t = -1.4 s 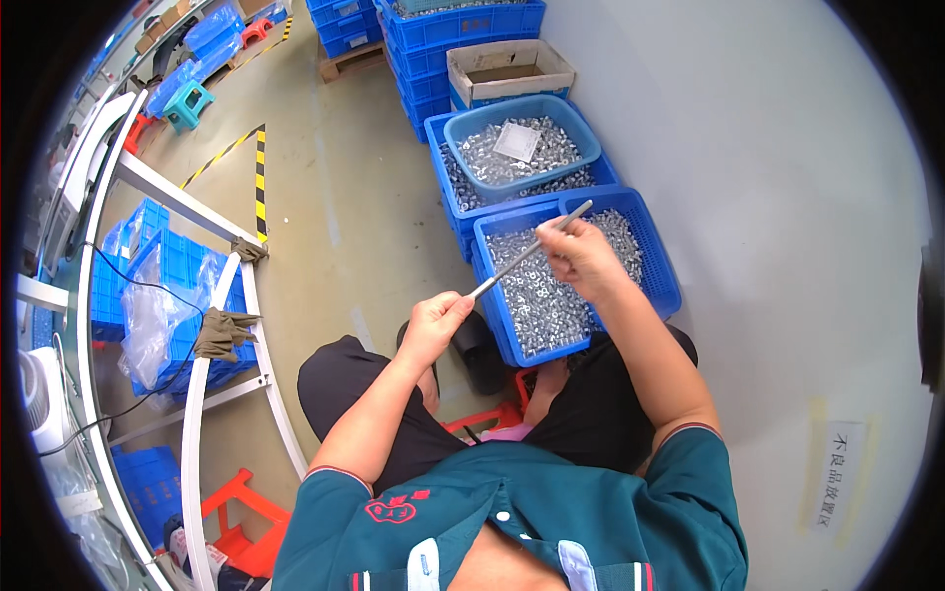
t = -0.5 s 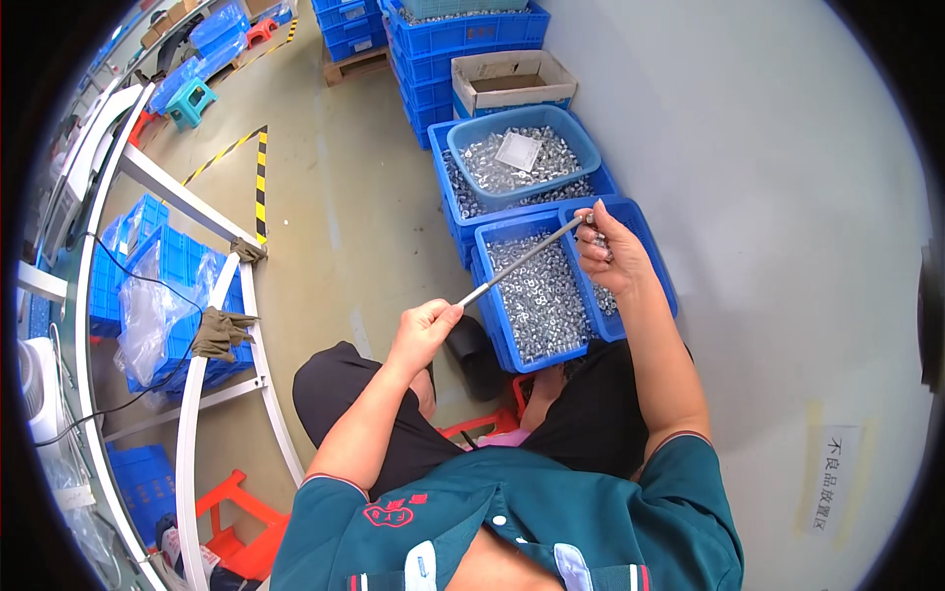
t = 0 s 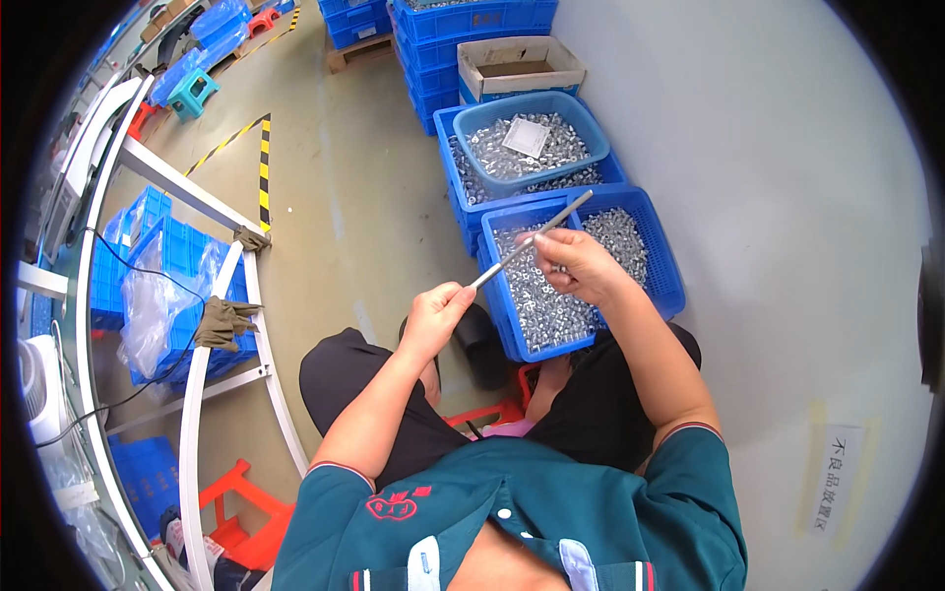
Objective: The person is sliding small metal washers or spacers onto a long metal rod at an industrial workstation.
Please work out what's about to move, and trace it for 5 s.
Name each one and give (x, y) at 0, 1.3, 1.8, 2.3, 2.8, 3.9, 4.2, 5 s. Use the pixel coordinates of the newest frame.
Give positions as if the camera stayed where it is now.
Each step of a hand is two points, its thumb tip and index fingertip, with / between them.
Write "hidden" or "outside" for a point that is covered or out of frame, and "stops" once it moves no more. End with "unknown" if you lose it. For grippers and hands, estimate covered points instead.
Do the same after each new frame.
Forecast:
handful of small metal spacers: (563, 266) (604, 232) (581, 257) (602, 228) (606, 230) (597, 230) (611, 231) (591, 238)
right hand: (542, 238)/(528, 249) (599, 201)/(580, 210) (568, 224)/(546, 229) (600, 202)/(591, 206) (601, 200)/(588, 199) (589, 211)/(573, 206) (600, 208)/(590, 204) (584, 214)/(569, 214)

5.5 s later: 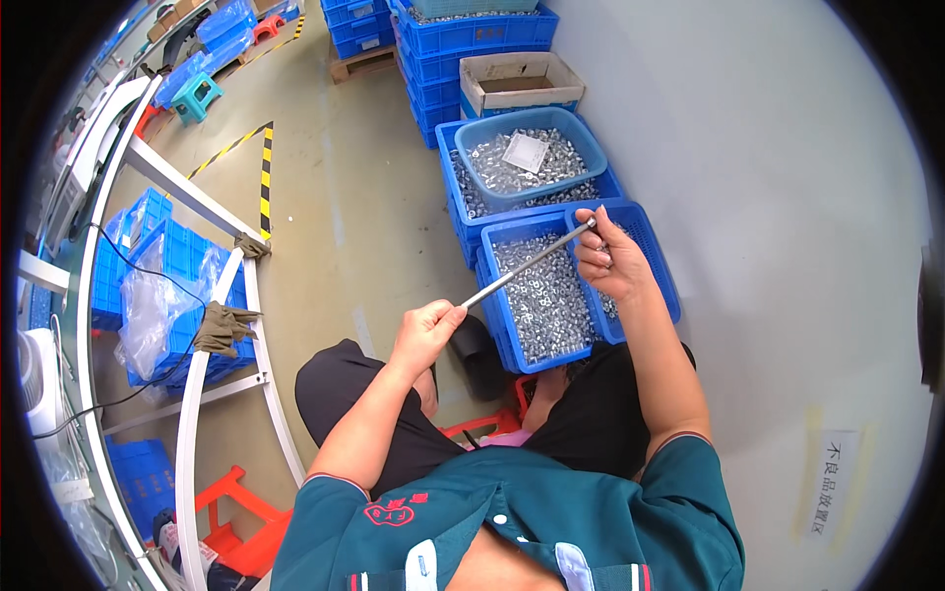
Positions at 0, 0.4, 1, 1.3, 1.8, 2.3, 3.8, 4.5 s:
handful of small metal spacers: (601, 242) (592, 251) (594, 256) (608, 247) (604, 245) (606, 248) (604, 244) (572, 266)
right hand: (605, 208)/(583, 216) (586, 214)/(560, 222) (582, 231)/(575, 226) (602, 213)/(592, 216) (591, 224)/(585, 216) (588, 227)/(582, 224) (597, 217)/(583, 222) (556, 249)/(543, 246)

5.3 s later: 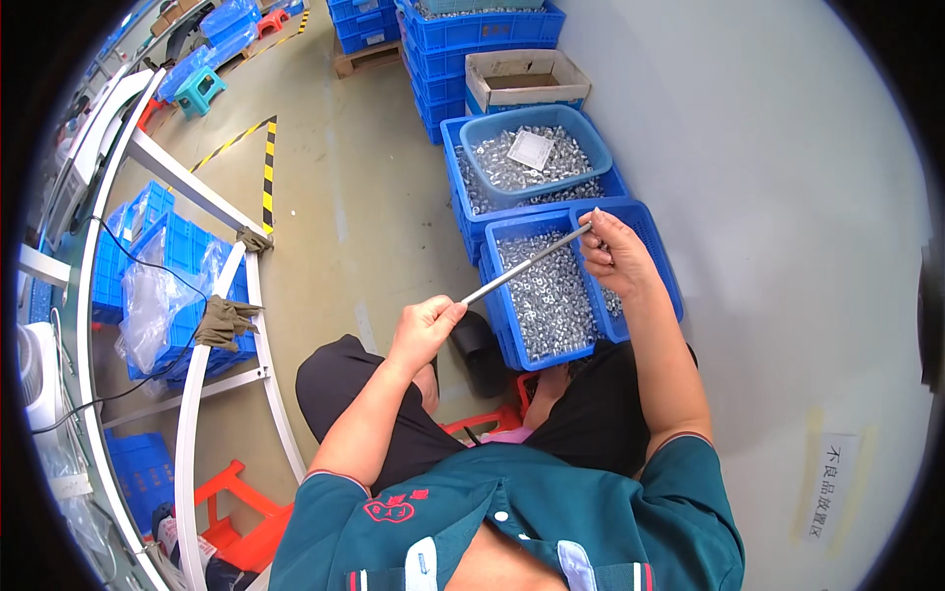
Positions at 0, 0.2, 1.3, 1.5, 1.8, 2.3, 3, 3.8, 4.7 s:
long metal rod: (526, 264) (519, 264) (511, 248) (513, 255) (520, 261) (521, 268) (524, 258) (525, 266) (513, 252)
handful of small metal spacers: (605, 245) (603, 246) (583, 257) (586, 251) (599, 242) (594, 249) (565, 264) (599, 245) (561, 267)
right hand: (597, 212)/(587, 222) (588, 216)/(583, 223) (575, 230)/(565, 240) (580, 222)/(571, 231) (598, 210)/(585, 226) (587, 214)/(574, 227) (556, 233)/(538, 232) (598, 211)/(586, 218) (555, 242)/(542, 250)

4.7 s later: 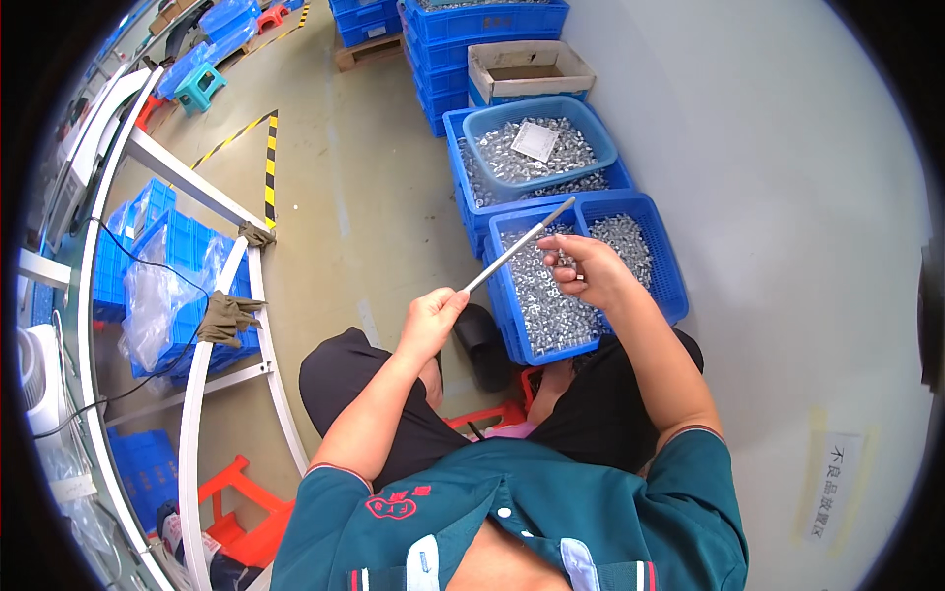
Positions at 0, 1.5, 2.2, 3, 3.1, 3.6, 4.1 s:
long metal rod: (518, 245) (528, 256) stops
handful of small metal spacers: (567, 262) (608, 237) (609, 241) (597, 237) (599, 235) (599, 237) (606, 234)
right hand: (560, 236)/(547, 243) (602, 209)/(594, 211) (600, 217)/(592, 204) (600, 206)/(577, 202) (599, 208)/(580, 200) (600, 210)/(585, 203) (605, 208)/(594, 196)

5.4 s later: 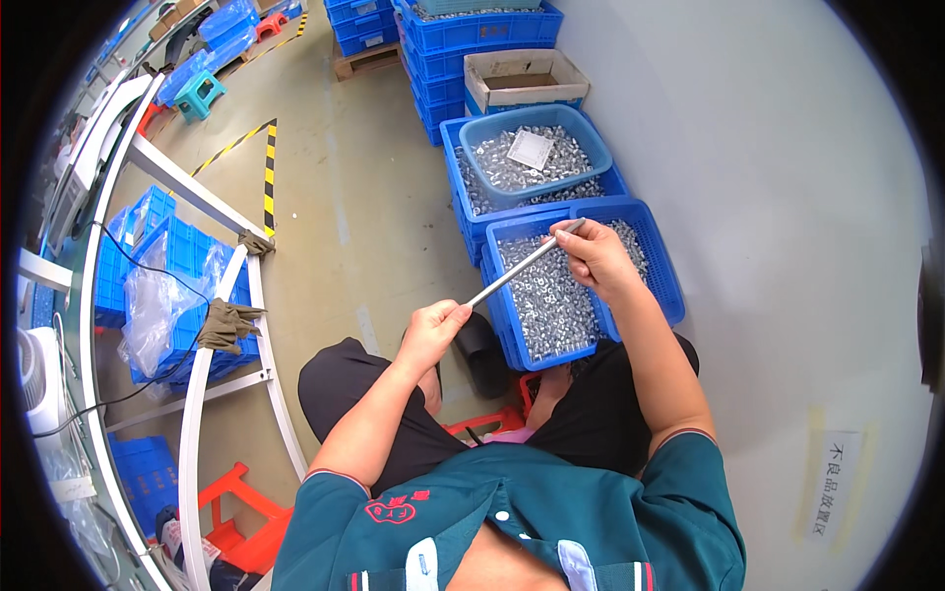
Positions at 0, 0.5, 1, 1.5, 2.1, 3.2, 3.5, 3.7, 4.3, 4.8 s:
handful of small metal spacers: (579, 251) (597, 239) (600, 241) (587, 241) (598, 236) (584, 241) (596, 236) (588, 230) (579, 234) (589, 230)
right hand: (565, 229)/(560, 231) (594, 217)/(585, 218) (591, 223)/(592, 224) (573, 248)/(568, 237) (599, 220)/(594, 207) (583, 234)/(578, 220) (594, 224)/(588, 221) (593, 219)/(588, 218) (580, 222)/(577, 228) (598, 219)/(589, 219)

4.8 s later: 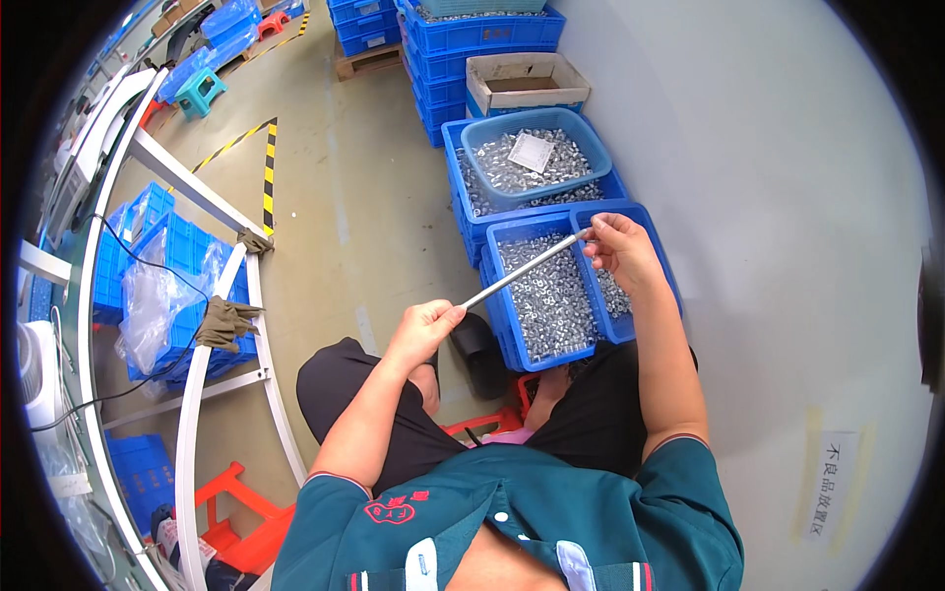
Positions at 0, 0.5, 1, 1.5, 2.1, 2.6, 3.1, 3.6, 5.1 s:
long metal rod: (524, 269) (530, 271) (536, 272) (586, 271) (525, 263) (505, 247) (513, 246) (508, 244) (542, 271)
handful of small metal spacers: (589, 232) (588, 231) (587, 244) (557, 298) (629, 260) hidden hidden hidden hidden
handful of small metal spacers: hidden hidden hidden hidden hidden hidden (538, 304) (555, 294) (628, 246)
right hand: (598, 221)/(589, 222) (589, 227)/(584, 226) (585, 240)/(583, 244) (557, 307)/(549, 295) (624, 266)/(622, 262) (535, 326)/(548, 301) (526, 306)/(536, 305) (560, 270)/(549, 276) (618, 215)/(609, 222)

